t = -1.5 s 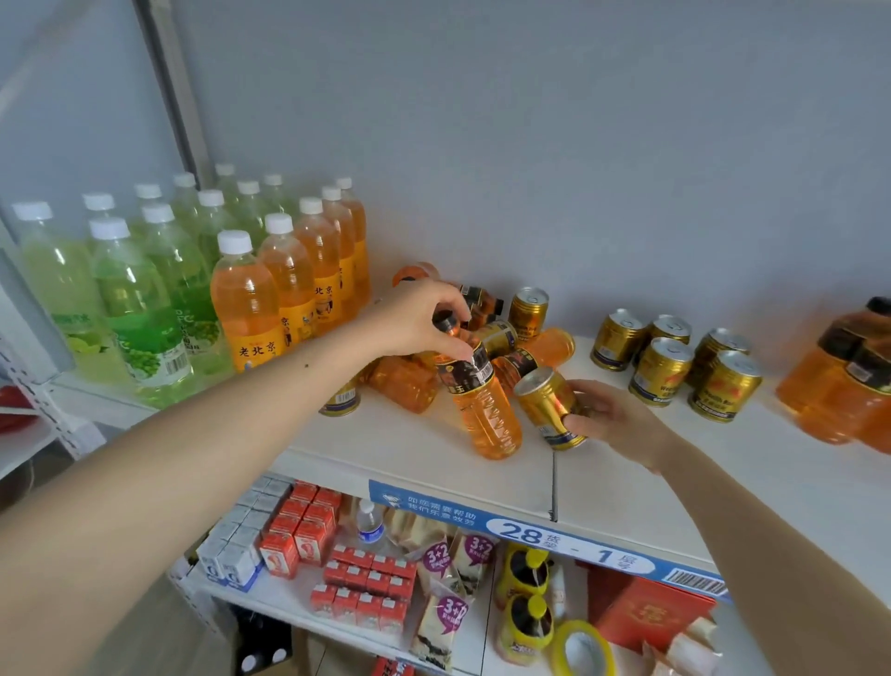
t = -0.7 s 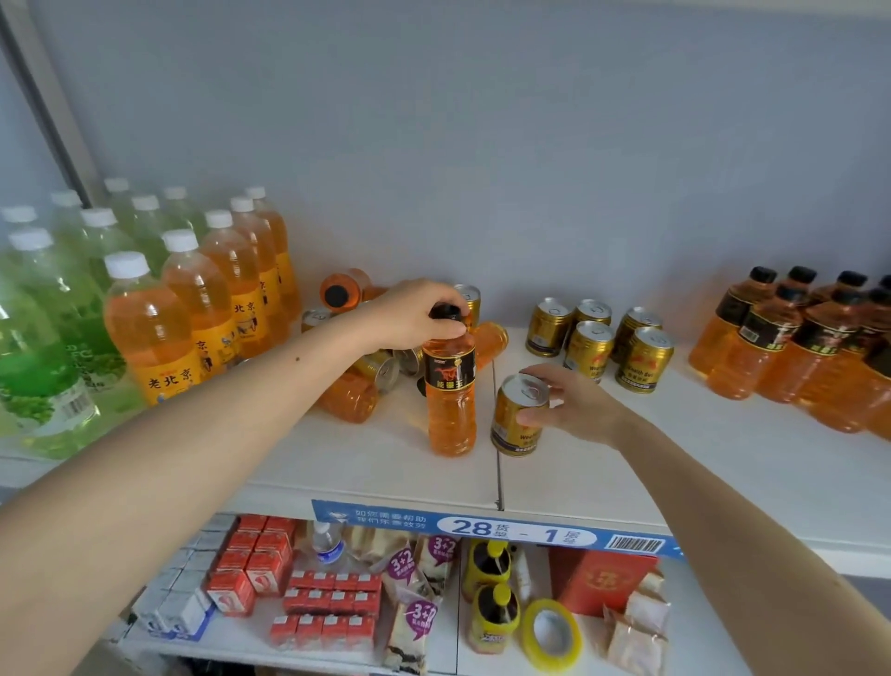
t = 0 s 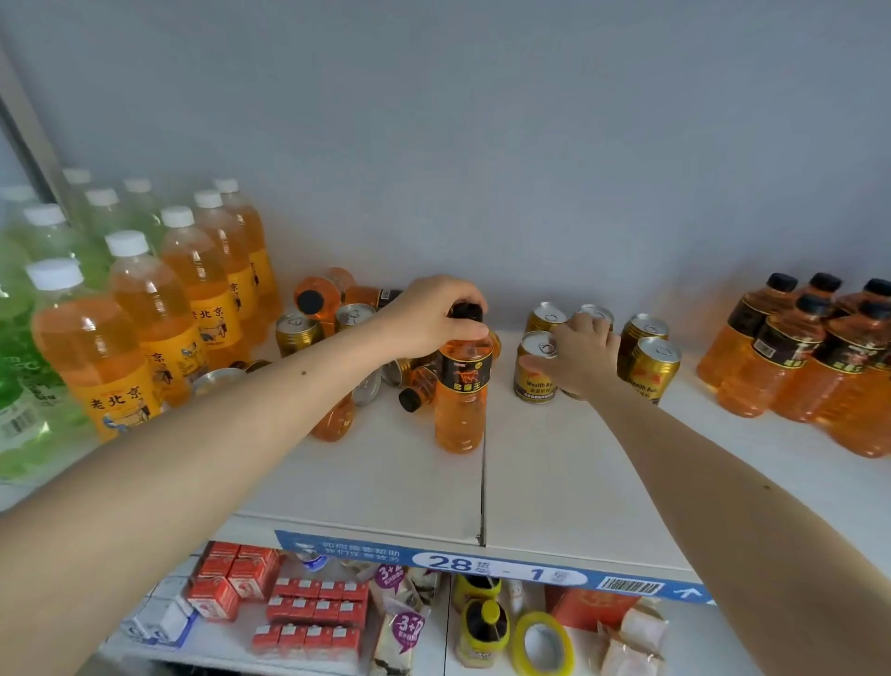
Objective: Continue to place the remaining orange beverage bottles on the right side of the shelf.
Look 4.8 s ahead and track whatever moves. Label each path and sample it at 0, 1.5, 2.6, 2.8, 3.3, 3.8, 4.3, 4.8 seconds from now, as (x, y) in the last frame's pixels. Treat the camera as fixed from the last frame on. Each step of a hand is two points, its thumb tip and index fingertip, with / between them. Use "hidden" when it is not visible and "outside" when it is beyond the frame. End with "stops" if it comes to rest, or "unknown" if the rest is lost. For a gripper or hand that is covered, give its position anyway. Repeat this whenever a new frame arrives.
orange drink bottle with black cap: (462, 382) (547, 389) (858, 412) outside outside outside outside outside
orange drink bottle with black cap: (427, 382) (463, 362) (819, 393) outside outside outside (857, 398) (844, 391)
left hand: (486, 329)/(489, 310) (426, 375)/(413, 367) (735, 311)/(767, 300) (811, 327)/(839, 320) (833, 345)/(864, 342) (856, 381)/(864, 312) (809, 439)/(761, 405) (801, 438)/(743, 401)
right hand: (522, 356)/(556, 343) (527, 383)/(541, 341) (809, 395)/(828, 364) (875, 400)/outside (871, 401)/outside (874, 420)/outside (839, 453)/(861, 434) (829, 442)/(880, 427)

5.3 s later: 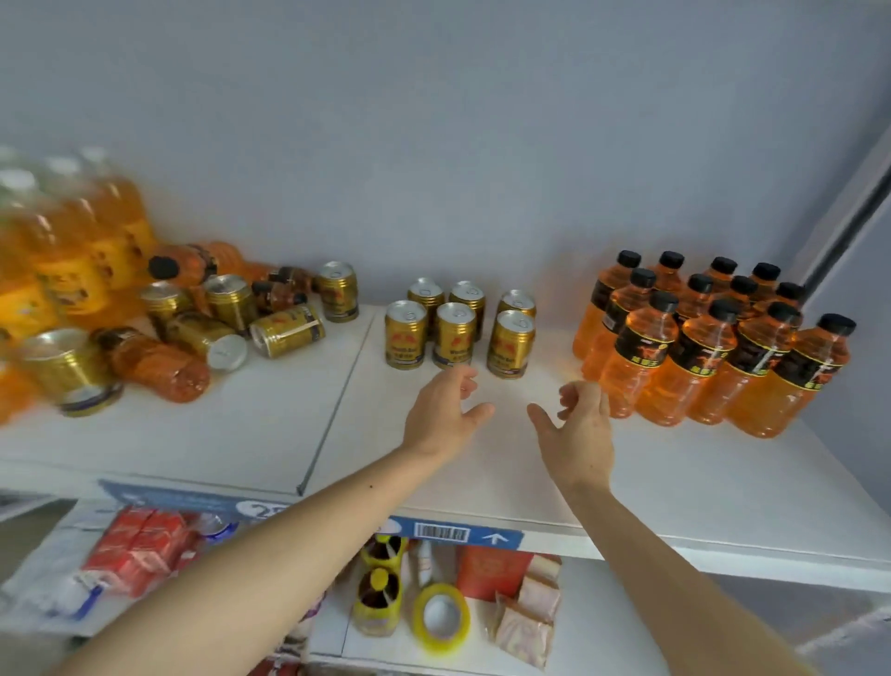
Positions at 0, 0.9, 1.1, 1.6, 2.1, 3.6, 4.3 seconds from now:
gold can: (71, 371) (71, 371) (71, 371) (67, 367) (96, 359) (403, 365) (399, 366)
orange drink bottle with black cap: (150, 361) (150, 361) (150, 361) (155, 372) (187, 384) (525, 367) (523, 366)
left hand: (490, 401)/(472, 368) (95, 361)/(52, 352) (88, 366)/(24, 363) (95, 375)/(24, 351) (114, 370)/(57, 347) (435, 393)/(388, 355) (427, 398)/(377, 366)
right hand: (531, 402)/(562, 392) (152, 376)/(186, 341) (135, 388)/(174, 347) (131, 398)/(205, 360) (180, 398)/(212, 399) (520, 399)/(523, 386) (516, 397)/(526, 385)

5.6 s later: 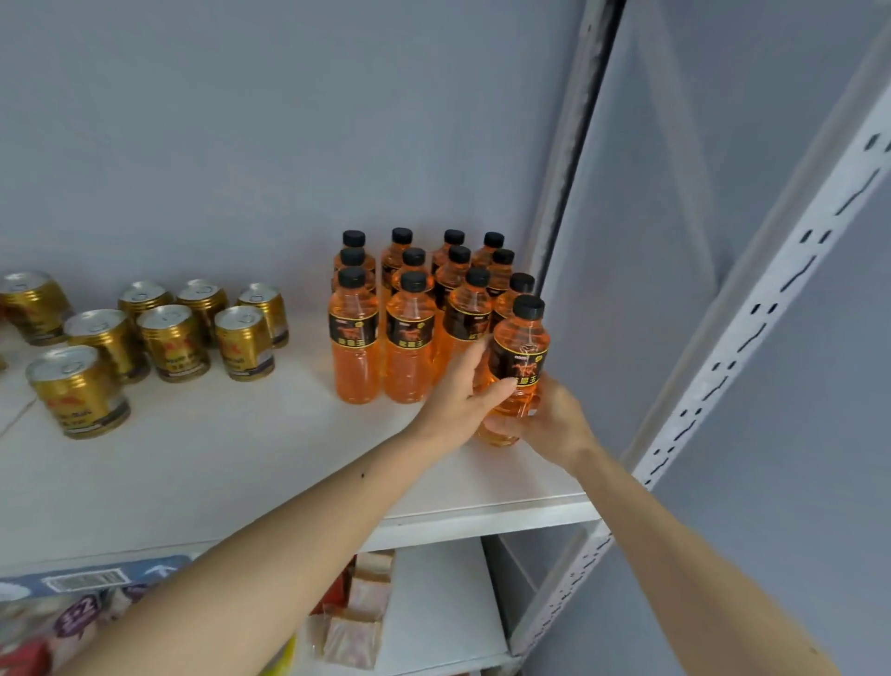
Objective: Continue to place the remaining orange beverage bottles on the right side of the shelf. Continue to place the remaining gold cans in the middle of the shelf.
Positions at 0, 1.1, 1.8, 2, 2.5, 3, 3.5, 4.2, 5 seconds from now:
gold can: outside outside outside outside outside outside outside outside (26, 403)
left hand: (517, 380)/(505, 331) (485, 395)/(478, 369) outside outside outside outside outside outside outside
right hand: (482, 420)/(499, 372) (509, 413)/(554, 374) (32, 411)/(43, 378) outside outside outside outside outside outside/(30, 354)

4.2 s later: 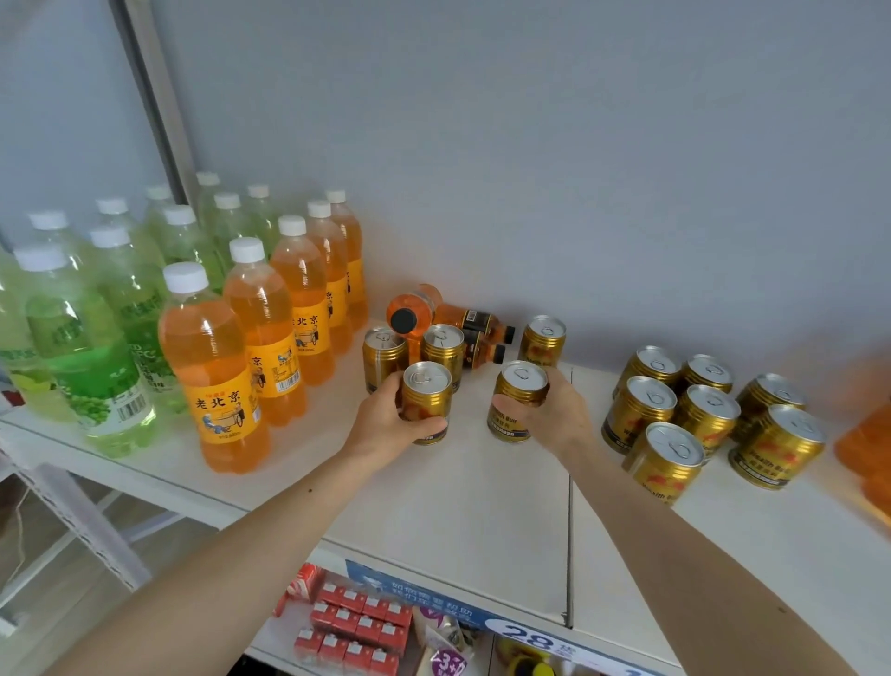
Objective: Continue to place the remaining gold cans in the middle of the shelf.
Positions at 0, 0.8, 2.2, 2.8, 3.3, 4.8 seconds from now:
gold can: (426, 401) (641, 400) (731, 479) stops
gold can: (517, 400) (751, 518) (816, 496) (819, 486) stops
gold can: (384, 358) (384, 358) (384, 358) (384, 358) (393, 357) (410, 348)
orange drink bottle with black cap: (414, 311) (414, 311) (414, 311) (414, 311) (414, 311) (480, 256)
left hand: (450, 421)/(422, 373) (689, 433)/(645, 349) (775, 505)/(742, 429) (624, 419)/(593, 373) (422, 379)/(398, 341) (425, 354)/(405, 313)
right hand: (493, 398)/(525, 373) (750, 521)/(775, 471) (818, 514)/(847, 444) (708, 430)/(735, 388) (452, 375)/(474, 333) (509, 238)/(521, 224)

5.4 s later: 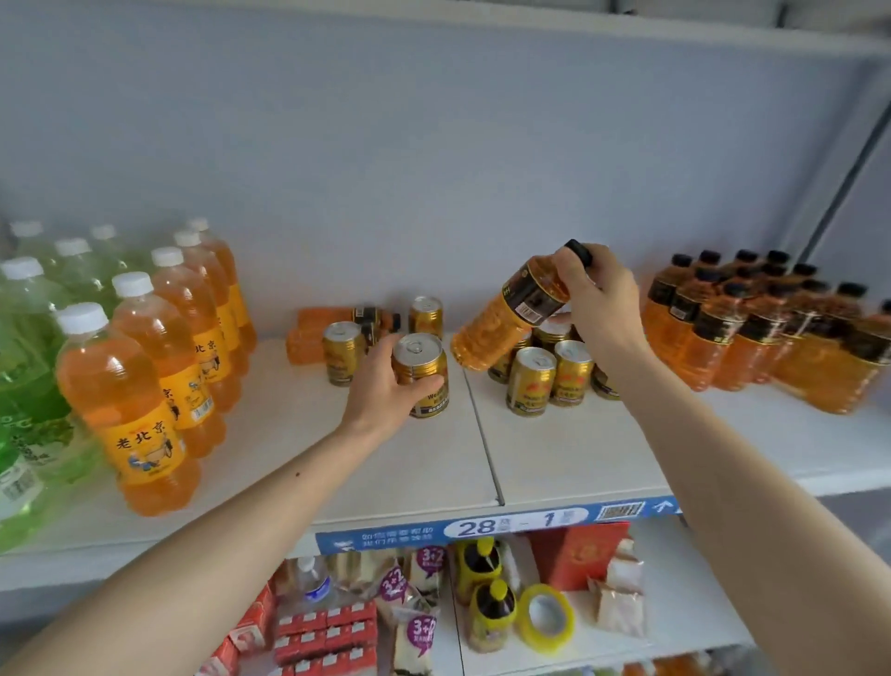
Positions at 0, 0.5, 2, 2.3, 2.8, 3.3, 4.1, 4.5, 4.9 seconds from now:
gold can: (420, 375) (594, 399) (658, 396) (665, 396) (657, 392) stops
orange drink bottle with black cap: (518, 308) (689, 362) (774, 376) (795, 361) (814, 357) (831, 357) hidden hidden hidden
left hand: (444, 378)/(420, 338) (623, 403)/(595, 357) (688, 384)/(648, 366) (683, 381)/(652, 347) (741, 363)/(718, 338) (730, 363)/(704, 338) (464, 384)/(443, 358) (380, 367)/(351, 349) (368, 355)/(334, 327)
right hand: (566, 251)/(565, 252) (716, 299)/(710, 297) (791, 320)/(797, 326) (818, 311)/(807, 307) (842, 306)/(829, 298) (840, 292)/(833, 276) (521, 322)/(515, 298) (450, 320)/(445, 293) (414, 320)/(425, 289)

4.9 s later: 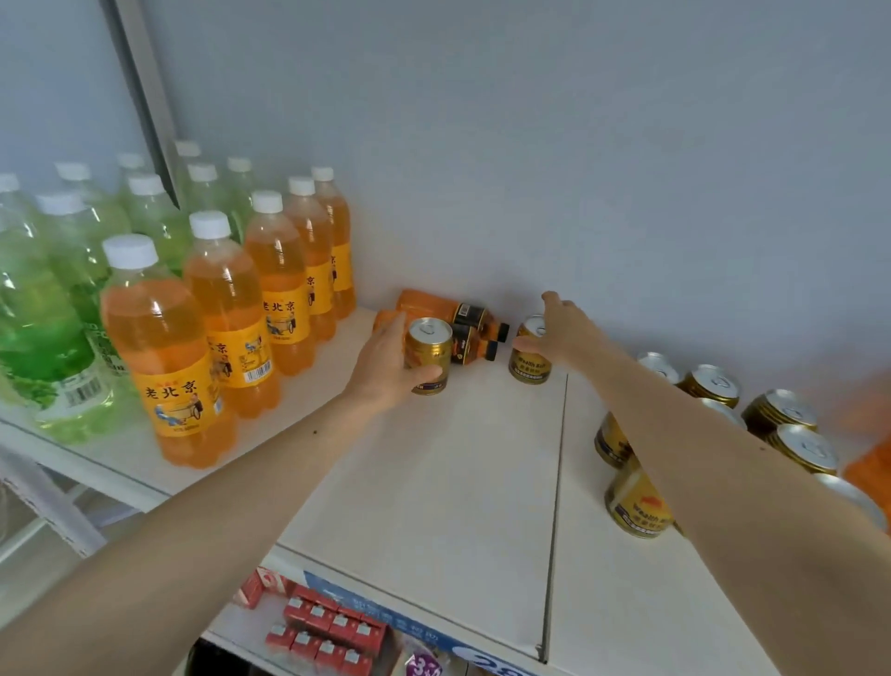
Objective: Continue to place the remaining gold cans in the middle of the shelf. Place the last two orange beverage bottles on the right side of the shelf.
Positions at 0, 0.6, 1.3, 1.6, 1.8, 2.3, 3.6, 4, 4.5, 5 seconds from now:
gold can: (427, 355) (426, 358) (456, 371) (507, 422) (557, 478) (659, 559) (692, 560) stops
gold can: (532, 350) (534, 354) (569, 346) (657, 395) (728, 480) (788, 581) (746, 595) (746, 595) hidden hidden
left hand: (445, 368)/(421, 322) (441, 356)/(430, 320) (477, 371)/(459, 337) (536, 431)/(519, 382) (598, 497)/(572, 422) (730, 600)/(678, 500) (700, 561)/(620, 457) (498, 424)/(458, 370) (414, 349)/(396, 321) (422, 336)/(386, 306)
right hand: (517, 342)/(544, 306) (523, 349)/(547, 329) (566, 335)/(589, 321) (662, 384)/(681, 360) (733, 479)/(761, 443) (796, 602)/(807, 520) (748, 507)/(756, 478) (566, 372)/(577, 353) (479, 344)/(506, 347) (483, 340)/(480, 365)

